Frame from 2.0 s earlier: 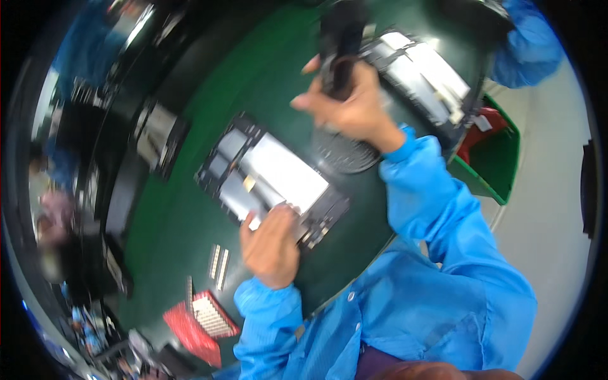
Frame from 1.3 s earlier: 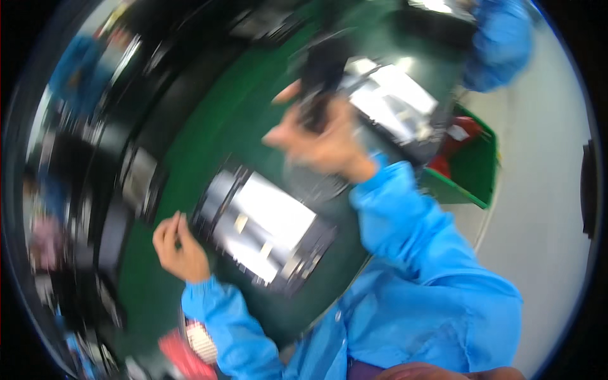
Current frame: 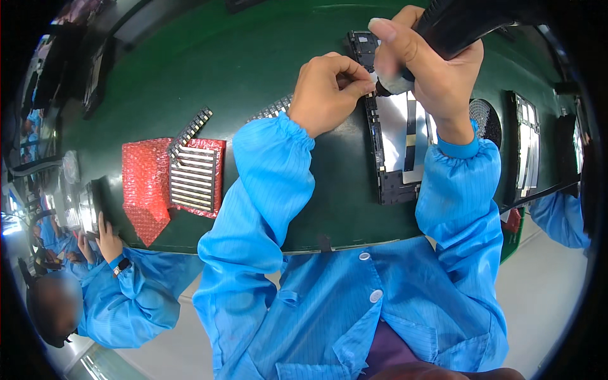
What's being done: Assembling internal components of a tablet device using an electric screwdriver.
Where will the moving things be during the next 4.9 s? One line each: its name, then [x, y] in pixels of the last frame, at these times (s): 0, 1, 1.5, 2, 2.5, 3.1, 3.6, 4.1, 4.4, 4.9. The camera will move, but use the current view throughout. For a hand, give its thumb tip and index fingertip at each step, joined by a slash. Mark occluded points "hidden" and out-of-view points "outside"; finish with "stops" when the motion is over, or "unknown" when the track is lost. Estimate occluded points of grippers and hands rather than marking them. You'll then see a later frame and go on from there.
black electric screwdriver: [451, 28] [440, 24] [439, 28] [497, 48] [548, 112] [533, 94] [551, 92] [444, 2] outside [432, 9]
double strip of metal brackets: [273, 108] [273, 108] [273, 108] [275, 123] [269, 128] [281, 127] [276, 131] stops
left hand: [366, 87]/[365, 83] [363, 85]/[360, 80] [335, 78]/[326, 66] [259, 143]/[242, 124] [248, 143]/[239, 137] [319, 146]/[316, 140] [359, 167]/[361, 152] [341, 123]/[344, 111] [343, 122]/[346, 111] [326, 124]/[339, 117]
right hand: [449, 78]/[484, 10] [366, 36]/[370, 29] [356, 39]/[381, 1] [438, 36]/outside [530, 112]/[545, 102] [512, 95]/[525, 83] [517, 68]/[524, 52] [371, 12]/outside [370, 10]/outside [354, 35]/[369, 4]

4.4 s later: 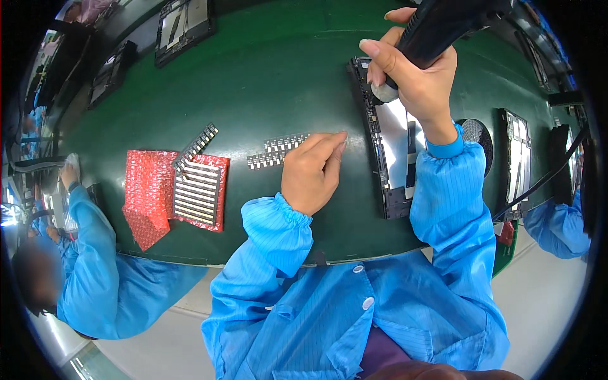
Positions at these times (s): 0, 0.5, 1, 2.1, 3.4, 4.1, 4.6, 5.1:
black electric screwdriver: [435, 30] [427, 40] [446, 45] [420, 106] [536, 136] [528, 136] [525, 132] [552, 149]
open tablet chassis: [397, 141] [397, 141] [392, 139] [188, 24] stops
open tablet chassis: hidden hidden hidden outside [396, 127] [398, 133] [406, 132] [399, 133]
left hand: [340, 145]/[343, 134] [325, 147]/[337, 140] [376, 182]/[385, 166] [364, 36]/[359, 10] [350, 208]/[374, 180] [374, 221]/[389, 197] [376, 215]/[390, 210] [332, 145]/[332, 135]
right hand: [370, 42]/[388, 20] [354, 64]/[369, 35] [399, 35]/[403, 23] [419, 147]/[419, 100] [509, 116]/[521, 111] [497, 117]/[512, 109] [490, 116]/[505, 108] [517, 122]/[531, 112]

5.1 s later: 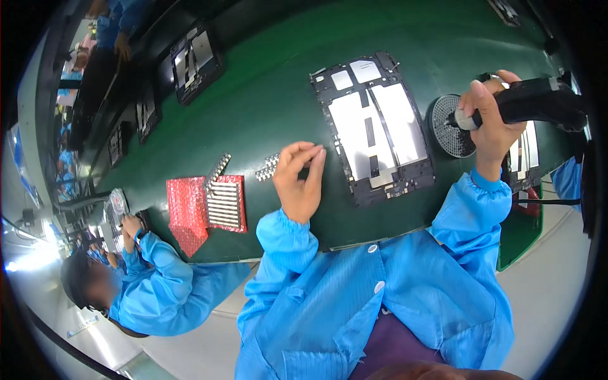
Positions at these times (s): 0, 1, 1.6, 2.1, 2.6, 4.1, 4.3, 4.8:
black electric screwdriver: [527, 102] [355, 42] [342, 50] [341, 59] [491, 57] [501, 86] [504, 81] [372, 32]
open tablet chassis: [372, 128] [368, 139] [369, 143] [369, 143] [362, 133] [383, 131] [374, 132] [364, 140]
left hand: [315, 152]/[313, 144] [336, 117]/[333, 112] [333, 116]/[327, 110] [336, 113]/[328, 110] [332, 116]/[328, 115] [324, 124]/[326, 130] [324, 128]/[325, 130] [338, 127]/[339, 129]
right hand: [475, 86]/[494, 68] [302, 85]/[309, 52] [295, 85]/[305, 58] [295, 106]/[293, 76] [454, 70]/[475, 27] [450, 88]/[463, 75] [454, 83]/[470, 67] [319, 72]/[328, 39]

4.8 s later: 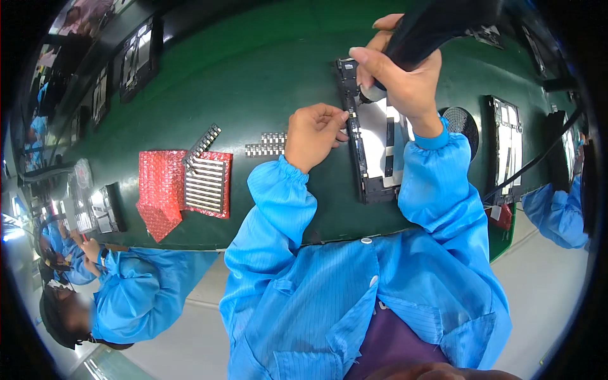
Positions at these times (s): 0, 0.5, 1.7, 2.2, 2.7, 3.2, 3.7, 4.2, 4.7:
black electric screwdriver: [427, 33] [410, 29] [416, 55] [523, 113] [439, 102] [431, 111] [402, 124] [396, 121] [430, 91]
open tablet chassis: [380, 133] [372, 132] [376, 137] [404, 117] outside outside stops
open tablet chassis: hidden hidden hidden hidden [444, 2] [444, 2] outside [400, 8] [354, 127]
left hand: [345, 115]/[344, 117] [345, 114]/[344, 117] [351, 114]/[349, 116] [388, 197]/[392, 182] [299, 34]/[296, 20] [374, 36]/[363, 17] [419, 27]/[422, 0] [361, 28]/[385, 12] [323, 179]/[339, 158]
right hand: [361, 54]/[378, 24] [341, 57]/[356, 28] [382, 74]/[418, 39] [460, 108]/[484, 80] [415, 132]/[425, 110] [423, 136]/[434, 94] [400, 147]/[408, 101] [397, 150]/[401, 107] [423, 139]/[422, 103]

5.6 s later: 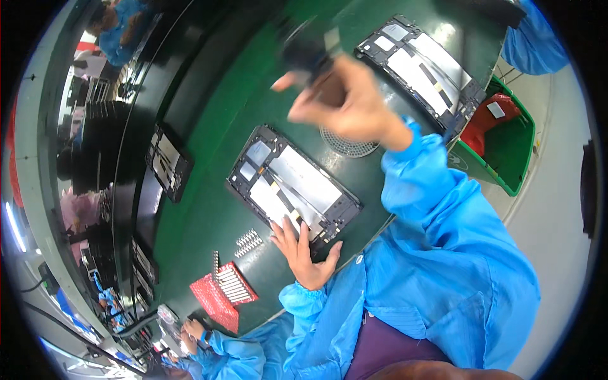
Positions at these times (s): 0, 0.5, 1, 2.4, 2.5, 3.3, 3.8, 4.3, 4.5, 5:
black electric screwdriver: [312, 59] [371, 29] [382, 26] [346, 60] [342, 62] [391, 58] [387, 87] [397, 130] [393, 140] [346, 165]
open tablet chassis: [293, 188] [282, 183] [282, 183] [290, 176] [289, 178] [285, 182] [279, 178] stops
left hand: [335, 242]/[306, 218] [375, 166]/[333, 127] [373, 160]/[344, 127] [349, 228]/[322, 213] [351, 226]/[327, 210] [288, 188]/[269, 179] [250, 183]/[237, 173] [253, 244]/[238, 236] [254, 242]/[242, 234] [247, 243]/[242, 241]
right hand: [297, 115]/[296, 72] [340, 57]/[352, 41] [348, 55]/[353, 27] [310, 111]/[312, 85] [307, 114]/[308, 88] [349, 91]/[347, 55] [350, 116]/[343, 79] [349, 153]/[346, 116] [351, 155]/[344, 115] [310, 182]/[300, 144]

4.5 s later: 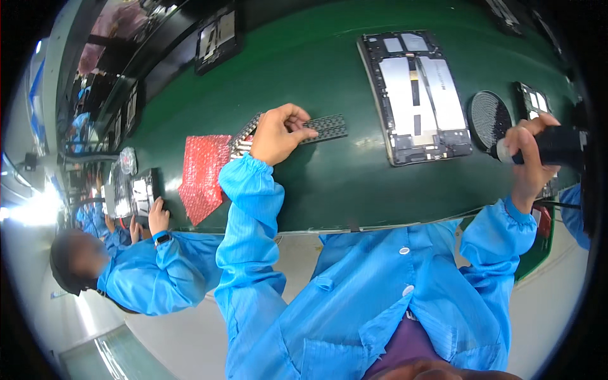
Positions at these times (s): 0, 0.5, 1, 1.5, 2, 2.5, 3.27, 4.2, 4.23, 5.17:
black electric screwdriver: [556, 145] [549, 128] [536, 97] [535, 99] [544, 104] [481, 51] [459, 42] [456, 51] [455, 51] [536, 81]
open tablet chassis: [415, 97] [415, 97] [415, 97] [412, 95] [416, 96] [417, 139] [423, 132] [425, 132] [425, 132] [430, 124]
double strip of metal brackets: [321, 129] [322, 129] [337, 126] stops
left hand: [314, 135]/[306, 119] [315, 128]/[312, 121] [373, 76]/[370, 74] [375, 79]/[373, 79] [371, 80]/[361, 57] [373, 102]/[367, 61] [398, 110]/[381, 65] [401, 106]/[385, 61] [401, 106]/[385, 60] [389, 92]/[375, 67]
right hand: [523, 129]/[536, 104] [501, 115]/[521, 86] [486, 93]/[505, 66] [492, 98]/[509, 70] [483, 97]/[502, 74] [452, 69]/[468, 56] [398, 67]/[409, 33] [386, 79]/[395, 48] [386, 78]/[395, 48] [499, 75]/[509, 65]

